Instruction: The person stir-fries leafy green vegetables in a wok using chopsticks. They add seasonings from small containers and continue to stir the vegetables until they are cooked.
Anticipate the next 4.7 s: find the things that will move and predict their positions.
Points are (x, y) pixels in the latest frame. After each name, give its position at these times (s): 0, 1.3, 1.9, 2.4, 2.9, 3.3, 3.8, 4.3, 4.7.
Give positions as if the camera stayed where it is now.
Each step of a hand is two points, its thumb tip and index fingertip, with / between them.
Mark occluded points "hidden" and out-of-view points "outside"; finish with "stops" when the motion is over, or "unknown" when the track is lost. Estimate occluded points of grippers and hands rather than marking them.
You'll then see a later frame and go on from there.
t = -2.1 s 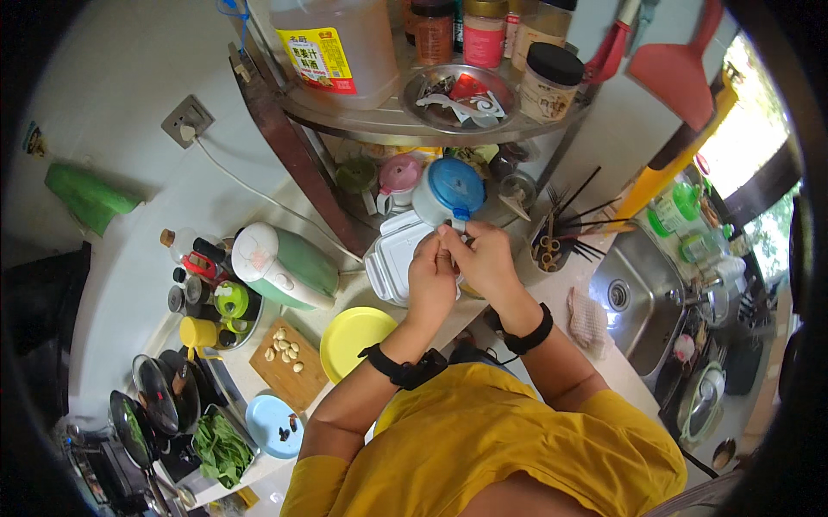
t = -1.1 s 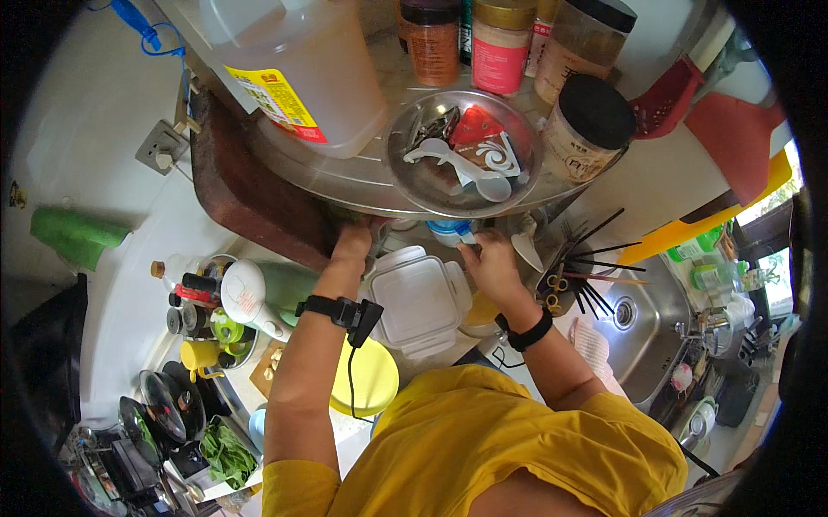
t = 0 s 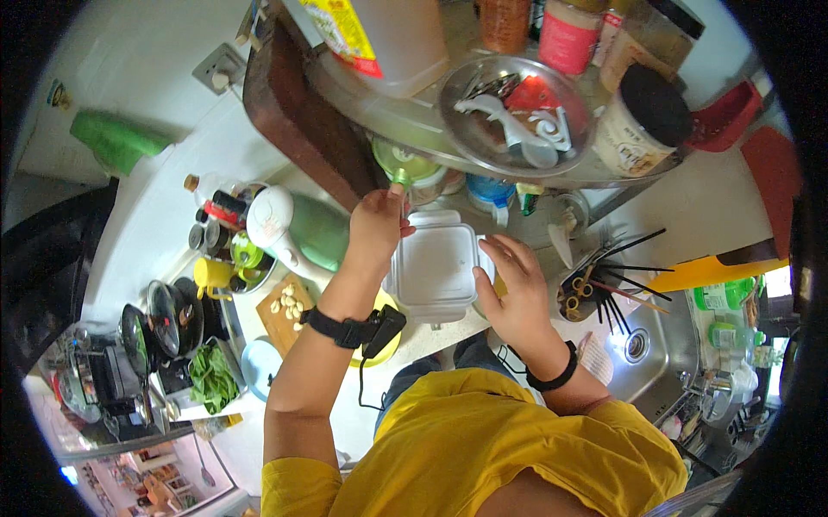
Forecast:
green-lidded seasoning container: (406, 159) (212, 469) (173, 426) (154, 409) (146, 407) (149, 411) (160, 414) (189, 427) (284, 414)
small white seasoning spoon: hidden (207, 469) (175, 424) (158, 399) (140, 382) (117, 349) (158, 411) hidden hidden
left hand: (398, 187)/(404, 202) (245, 484)/(236, 478) (197, 445)/(196, 441) (173, 424)/(175, 422) (163, 419)/(167, 420) (167, 423)/(171, 425) (176, 424)/(179, 425) (198, 429)/(204, 429) (293, 410)/(302, 407)
right hand: (482, 273)/(487, 244) (211, 467)/(207, 466) (175, 421)/(177, 420) (157, 397)/(159, 396) (137, 378)/(141, 381) (117, 350)/(116, 347) (160, 413)/(159, 410) (216, 449)/(215, 446) (328, 497)/(331, 494)

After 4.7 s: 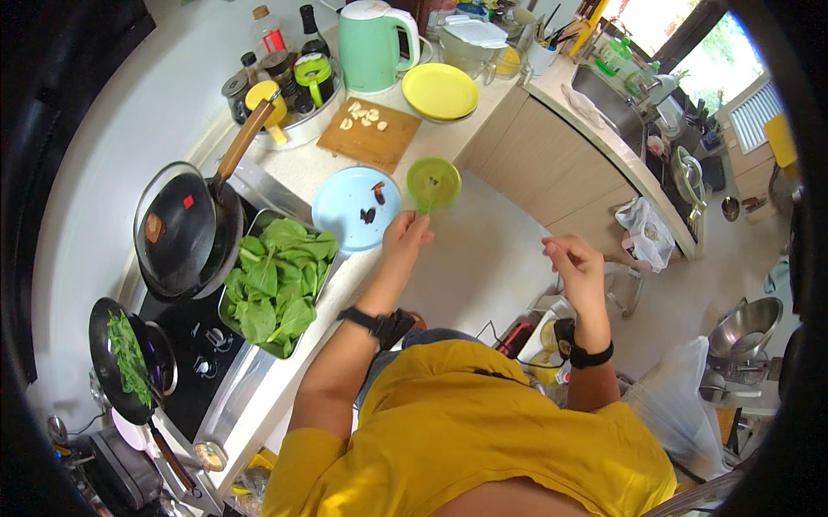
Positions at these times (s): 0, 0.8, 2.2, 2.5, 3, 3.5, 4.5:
green-lidded seasoning container: (433, 185) (418, 145) stops
stir-fried leafy greens with garlic: (129, 357) (129, 357) (134, 368) (129, 384) (116, 386) (125, 375) (110, 387)
pair of long dark chopsticks: (153, 388) hidden (132, 341) (137, 379) (131, 370) (133, 360) (125, 372)
left hand: (421, 218)/(423, 219) (415, 240)/(425, 249) (201, 467)/(180, 456) stops
right hand: (549, 247)/(546, 246) (467, 253)/(473, 269) (129, 332)/(130, 329) (135, 369)/(137, 366) (134, 370)/(132, 365) (133, 354)/(133, 351) (128, 373)/(127, 368)

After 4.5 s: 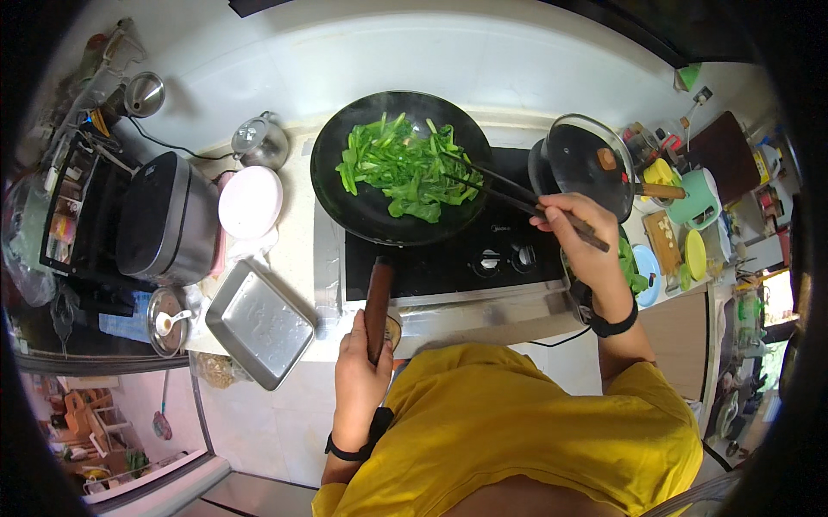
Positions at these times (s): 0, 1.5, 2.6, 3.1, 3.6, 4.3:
stir-fried leafy greens with garlic: (406, 165) (403, 161) (394, 171) (402, 170) (391, 165) (392, 147)
pair of long dark chopsticks: (524, 200) (495, 200) (465, 189) (467, 192) (487, 193) (458, 202)
left hand: (386, 345)/(359, 313) (386, 359)/(368, 331) stops
right hand: (549, 212)/(542, 204) (525, 205)/(516, 196) (484, 191)/(477, 185) (490, 193)/(482, 186) (507, 197)/(499, 191) (472, 226)/(467, 214)

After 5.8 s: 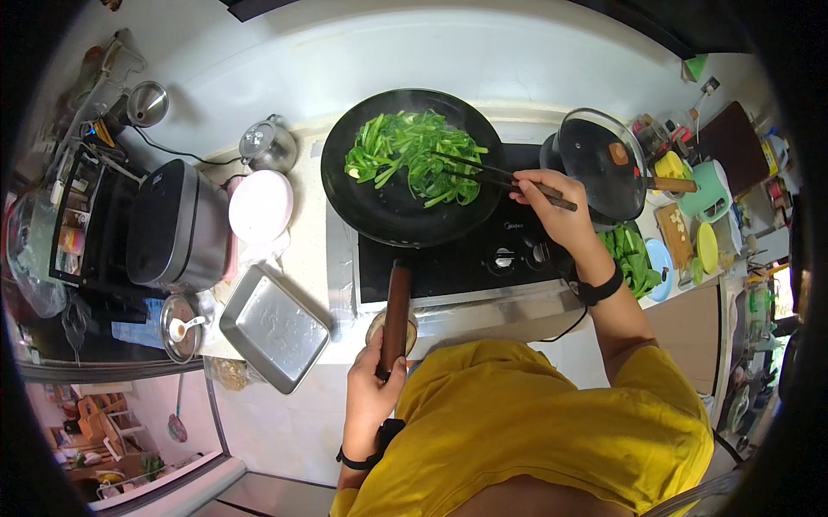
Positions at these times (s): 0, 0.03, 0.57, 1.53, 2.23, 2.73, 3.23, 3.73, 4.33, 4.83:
stir-fried leafy greens with garlic: (414, 155) (414, 155) (421, 162) (422, 173) (403, 170) (400, 166) (406, 162) (416, 151) (402, 179) (411, 179)
pair of long dark chopsticks: (506, 181) (506, 181) (466, 193) (507, 202) (462, 185) (507, 182) (474, 187) (504, 170) (467, 196) (415, 150)
right hand: (521, 183)/(514, 175) (520, 182)/(513, 175) (486, 189)/(476, 186) (521, 195)/(512, 191) (474, 179)/(465, 174) (519, 178)/(511, 175) (491, 187)/(484, 180) (518, 167)/(510, 161) (488, 205)/(480, 194) (423, 149)/(421, 148)

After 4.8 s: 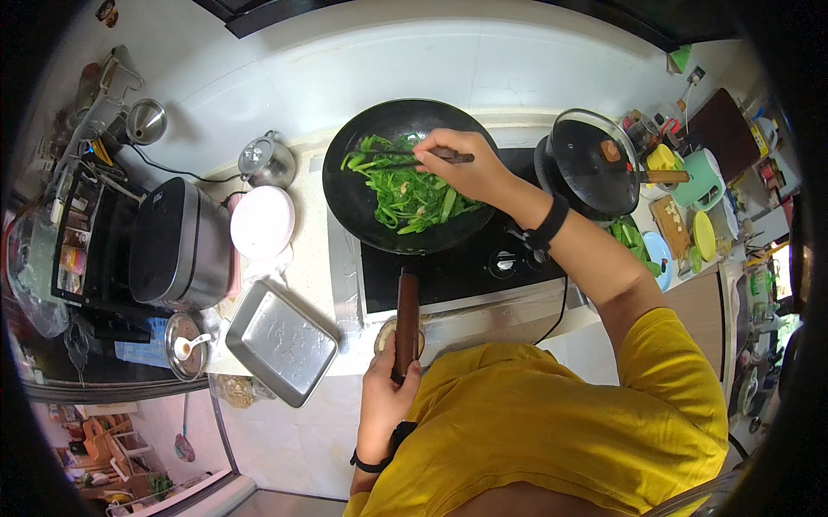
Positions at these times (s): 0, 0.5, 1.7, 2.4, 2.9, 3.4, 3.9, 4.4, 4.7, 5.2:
stir-fried leafy greens with garlic: (411, 187) (424, 189) (417, 170) (384, 196) (414, 169) (391, 168) (420, 168) (421, 187) stops
pair of long dark chopsticks: (414, 159) (560, 189) (529, 178) (478, 223) (538, 198) (473, 173) (492, 197) (498, 221) (506, 218) (516, 217)
right hand: (422, 158)/(419, 157) (558, 174)/(551, 177) (541, 176)/(534, 171) (508, 217)/(496, 213) (550, 203)/(542, 196) (498, 169)/(487, 168) (504, 203)/(498, 195) (516, 230)/(509, 221) (523, 223)/(516, 215) (521, 214)/(513, 210)

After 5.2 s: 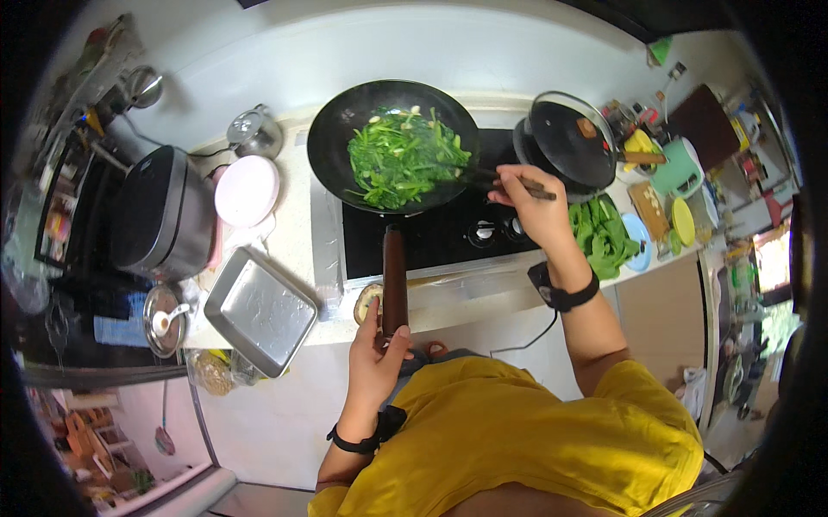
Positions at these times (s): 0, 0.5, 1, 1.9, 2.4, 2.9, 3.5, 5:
pair of long dark chopsticks: (495, 181) (487, 159) (502, 144) (502, 163) (490, 185) (491, 194) (491, 194) hidden
empty rectangular steel tray: (260, 311) (260, 311) (260, 311) (260, 311) (260, 308) (268, 313) (247, 318) (713, 357)
left hand: (405, 329)/(381, 300) (401, 321)/(371, 297) (403, 314)/(385, 295) (400, 314)/(382, 294) (272, 347)/(252, 355) (263, 359)/(263, 357) (228, 364)/(229, 362) (668, 319)/(667, 318)
right hand: (500, 174)/(492, 172) (497, 151)/(490, 153) (512, 133)/(503, 134) (517, 152)/(507, 151) (508, 188)/(507, 176) (502, 251)/(509, 234) (470, 314)/(459, 310) (694, 389)/(693, 388)

